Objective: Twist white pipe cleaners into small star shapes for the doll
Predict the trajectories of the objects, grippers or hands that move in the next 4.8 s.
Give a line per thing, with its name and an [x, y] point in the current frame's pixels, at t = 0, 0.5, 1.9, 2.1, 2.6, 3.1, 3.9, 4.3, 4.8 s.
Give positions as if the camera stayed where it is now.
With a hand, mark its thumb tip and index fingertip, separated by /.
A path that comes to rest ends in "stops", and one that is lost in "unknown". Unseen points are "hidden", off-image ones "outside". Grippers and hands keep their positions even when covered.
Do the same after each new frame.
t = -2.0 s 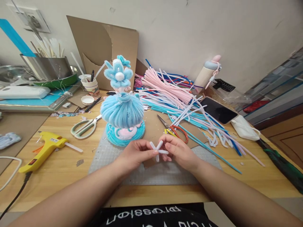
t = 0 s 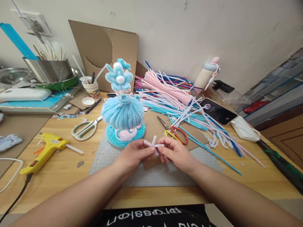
left hand: [157, 148]/[155, 151] [157, 148]/[155, 151] [155, 146]/[153, 142] [154, 147]/[151, 142] [154, 147]/[153, 143] [152, 147]/[151, 147] [150, 150]/[152, 149] [150, 152]/[151, 151] [150, 151]/[151, 153]
right hand: [160, 144]/[158, 148] [157, 147]/[158, 148] [152, 144]/[151, 148] [152, 147]/[152, 151] [153, 146]/[154, 150] [155, 145]/[156, 150] [156, 149]/[154, 152] [156, 151]/[157, 155] [156, 151]/[156, 156]

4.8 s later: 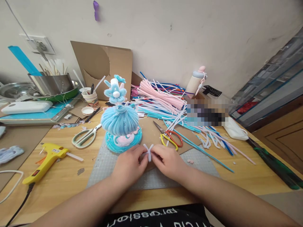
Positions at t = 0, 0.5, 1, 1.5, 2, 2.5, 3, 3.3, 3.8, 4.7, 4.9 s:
white pipe cleaner star: [149, 151] [149, 153] [150, 155] [150, 156] [148, 151] [149, 155] [150, 159] [146, 146] [149, 150] [150, 158] [150, 158]
left hand: [147, 155]/[148, 156] [147, 156]/[147, 161] [148, 159]/[147, 166] [148, 159]/[147, 167] [145, 151]/[147, 149] [147, 155]/[149, 158] [148, 158]/[148, 163] [143, 149]/[145, 153] [146, 151]/[148, 149] [148, 158]/[150, 162] [148, 157]/[149, 161]
right hand: [153, 155]/[153, 159] [153, 157]/[153, 162] [153, 160]/[158, 166] [151, 160]/[157, 166] [154, 151]/[148, 152] [153, 156]/[151, 160] [153, 159]/[155, 165] [157, 146]/[154, 144] [154, 151]/[149, 152] [153, 160]/[153, 165] [153, 158]/[151, 162]

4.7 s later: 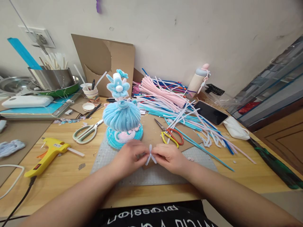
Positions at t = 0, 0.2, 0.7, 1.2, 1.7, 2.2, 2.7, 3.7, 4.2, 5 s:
white pipe cleaner star: [151, 154] [151, 154] [149, 143] [150, 143] [149, 144] [149, 145] [148, 145] [150, 145] [147, 142] [148, 143]
left hand: [149, 154]/[150, 158] [148, 154]/[150, 157] [152, 145]/[150, 148] [150, 143]/[150, 147] [152, 146]/[150, 148] [152, 146]/[149, 151] [152, 146]/[148, 151] [151, 145]/[150, 150] [149, 142]/[146, 146] [149, 144]/[147, 148]
right hand: [154, 156]/[154, 161] [154, 154]/[152, 159] [155, 141]/[151, 140] [152, 143]/[153, 145] [152, 147]/[154, 148] [152, 146]/[155, 150] [152, 147]/[156, 152] [154, 144]/[157, 148] [152, 145]/[153, 147] [152, 146]/[156, 151]

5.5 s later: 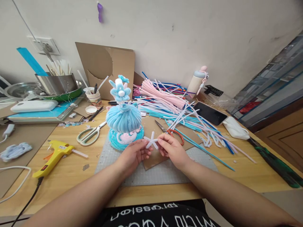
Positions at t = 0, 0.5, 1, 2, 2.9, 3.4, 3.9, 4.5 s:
white pipe cleaner star: [152, 141] [152, 137] [153, 149] [149, 144] [146, 146] [150, 146] [150, 148] [148, 143]
long white pipe cleaner: hidden hidden hidden hidden [182, 111] [231, 72] [182, 117] [156, 145]
left hand: [149, 142]/[150, 145] [149, 140]/[150, 143] [154, 150]/[151, 154] [153, 145]/[150, 151] [149, 146]/[147, 150] [150, 146]/[149, 150] [150, 147]/[149, 151] [149, 143]/[149, 148]
right hand: [158, 139]/[158, 144] [153, 145]/[155, 148] [158, 140]/[157, 142] [156, 142]/[155, 141] [167, 110]/[167, 112] [281, 56]/[254, 60] [188, 109]/[195, 117] [158, 145]/[154, 146]

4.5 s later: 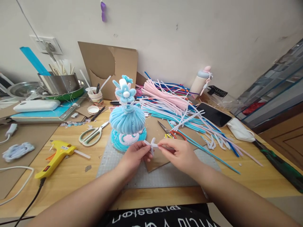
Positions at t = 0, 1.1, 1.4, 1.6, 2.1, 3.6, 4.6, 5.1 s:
white pipe cleaner star: [152, 145] [151, 146] [148, 144] [152, 148] [159, 170] [150, 146] [149, 145] [152, 150]
long white pipe cleaner: [160, 147] [155, 148] [155, 146] [190, 185] [194, 168] [191, 155] [154, 151] [158, 149]
left hand: [152, 145]/[152, 150] [154, 146]/[152, 150] [150, 143]/[148, 150] [153, 147]/[152, 154] [161, 171]/[159, 174] [150, 147]/[151, 149] [149, 145]/[148, 148] [152, 150]/[151, 151]
right hand: [162, 147]/[157, 148] [159, 153]/[153, 151] [157, 150]/[156, 151] [156, 148]/[156, 150] [160, 160]/[161, 161] [158, 156]/[151, 153] [151, 154]/[154, 158] [155, 148]/[158, 151]

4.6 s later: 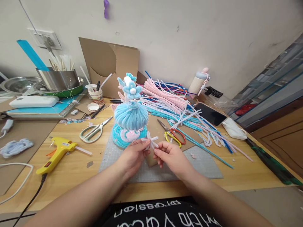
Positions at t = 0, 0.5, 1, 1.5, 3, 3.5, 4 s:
white pipe cleaner star: [151, 141] [154, 146] [157, 151] [152, 148] [148, 140] [155, 146] [155, 146]
long white pipe cleaner: [156, 146] [160, 145] [157, 146] [192, 145] [152, 148] hidden hidden
left hand: [152, 140]/[151, 144] [154, 145]/[153, 146] [158, 151]/[156, 153] [153, 151]/[153, 152] [148, 137]/[147, 138] [155, 144]/[155, 147] [155, 144]/[155, 148]
right hand: [153, 149]/[155, 153] [157, 144]/[159, 147] [159, 148]/[159, 151] [158, 148]/[158, 151] [155, 151]/[154, 154] [161, 143]/[156, 146] [156, 147]/[155, 149]

